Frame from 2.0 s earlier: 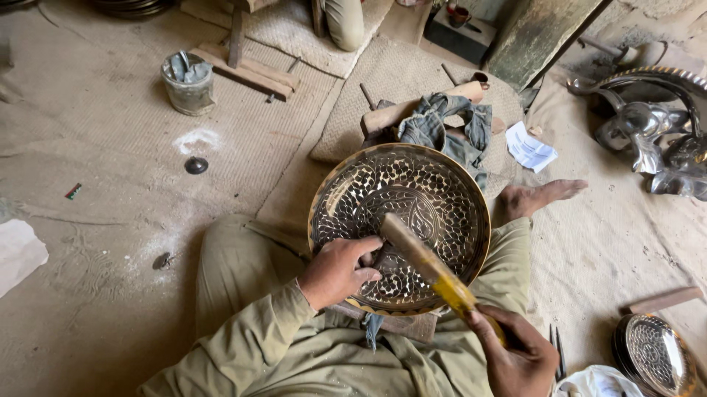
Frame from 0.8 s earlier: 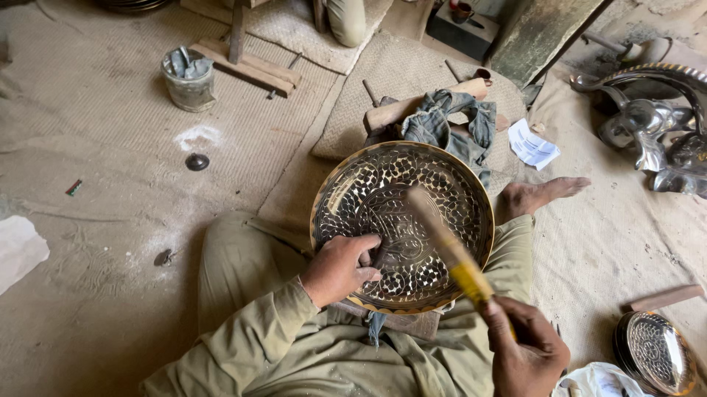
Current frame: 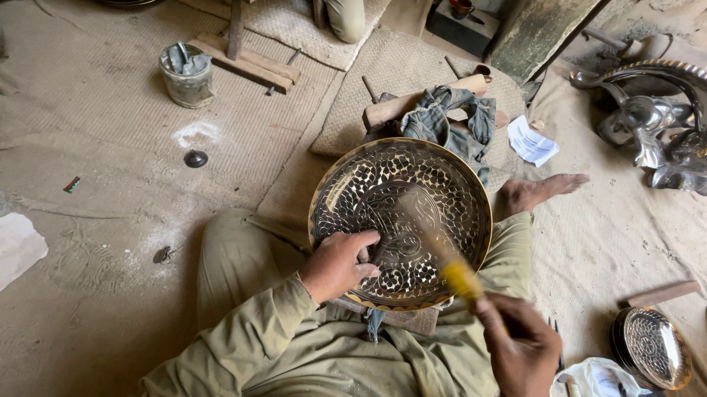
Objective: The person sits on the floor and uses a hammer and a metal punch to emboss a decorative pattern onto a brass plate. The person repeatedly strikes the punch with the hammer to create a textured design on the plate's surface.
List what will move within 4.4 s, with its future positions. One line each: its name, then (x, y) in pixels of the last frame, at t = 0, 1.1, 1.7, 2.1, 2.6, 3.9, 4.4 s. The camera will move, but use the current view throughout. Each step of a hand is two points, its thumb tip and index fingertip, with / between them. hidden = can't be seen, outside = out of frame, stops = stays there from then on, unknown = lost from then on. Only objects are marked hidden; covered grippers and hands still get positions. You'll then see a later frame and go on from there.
wooden stick hammer with yellow band: (450, 259) (465, 258) (502, 261) (496, 261) (503, 273) (432, 269) (433, 266)
small metal punch: (373, 248) (372, 253) (307, 216) (301, 224) (375, 330) (377, 257) (375, 256)
left hand: (377, 272)/(380, 244) (376, 277)/(371, 258) (311, 227)/(304, 208) (306, 230)/(303, 221) (373, 367)/(369, 353) (382, 280)/(372, 259) (383, 278)/(381, 247)
right hand: (484, 307)/(484, 301) (500, 313)/(502, 312) (456, 299)/(485, 292) (449, 290)/(478, 284) (454, 301)/(483, 297) (470, 294)/(448, 264) (464, 299)/(451, 256)

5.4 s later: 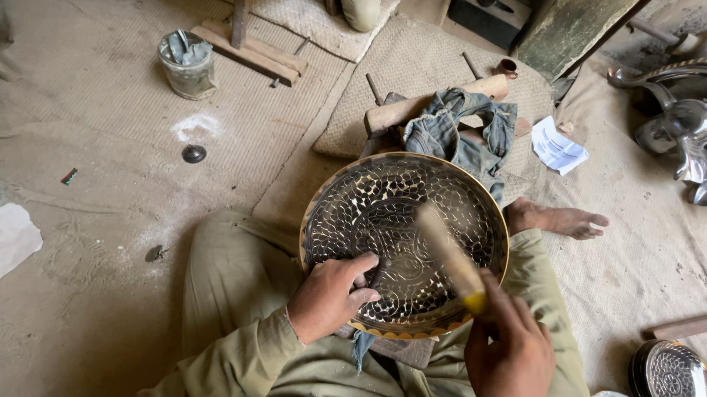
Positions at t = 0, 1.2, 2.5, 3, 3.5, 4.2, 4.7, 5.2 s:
wooden stick hammer with yellow band: (456, 265) (432, 295) (464, 292) (525, 324) (530, 306) (443, 268) (451, 254) (435, 284)
small metal punch: (370, 272) (373, 277) (381, 277) (345, 245) (364, 276) (374, 277) stops
left hand: (378, 297)/(377, 268) (377, 299)/(378, 269) (376, 299)/(382, 266) (357, 274)/(355, 252) (371, 301)/(363, 282) (382, 302)/(369, 283) (384, 299)/(374, 278) (382, 300)/(381, 268)
right hand: (479, 318)/(484, 270) (473, 338)/(458, 288) (488, 349)/(499, 298) (487, 341)/(512, 328) (480, 325)/(504, 315) (487, 304)/(474, 261) (486, 306)/(481, 256) (478, 319)/(459, 280)

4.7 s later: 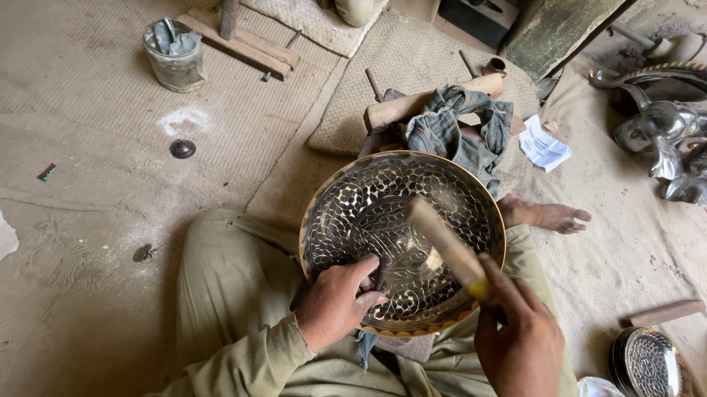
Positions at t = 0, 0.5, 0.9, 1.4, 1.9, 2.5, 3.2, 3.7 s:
wooden stick hammer with yellow band: (455, 254) (438, 282) (462, 259) (433, 282) (438, 282) (434, 287) outside (477, 306)
small metal punch: (372, 277) (374, 277) (378, 275) (376, 279) (375, 280) (377, 277) (372, 263) (403, 275)
left hand: (387, 298)/(377, 277) (386, 299)/(384, 267) (385, 300)/(380, 273) (384, 300)/(380, 272) (383, 302)/(378, 271) (383, 302)/(379, 270) (384, 288)/(379, 267) (400, 303)/(405, 277)
right hand: (489, 304)/(485, 255) (480, 316)/(462, 278) (496, 310)/(492, 262) (473, 318)/(459, 281) (487, 314)/(473, 279) (492, 331)/(471, 286) (484, 377)/(501, 353) (477, 374)/(505, 337)

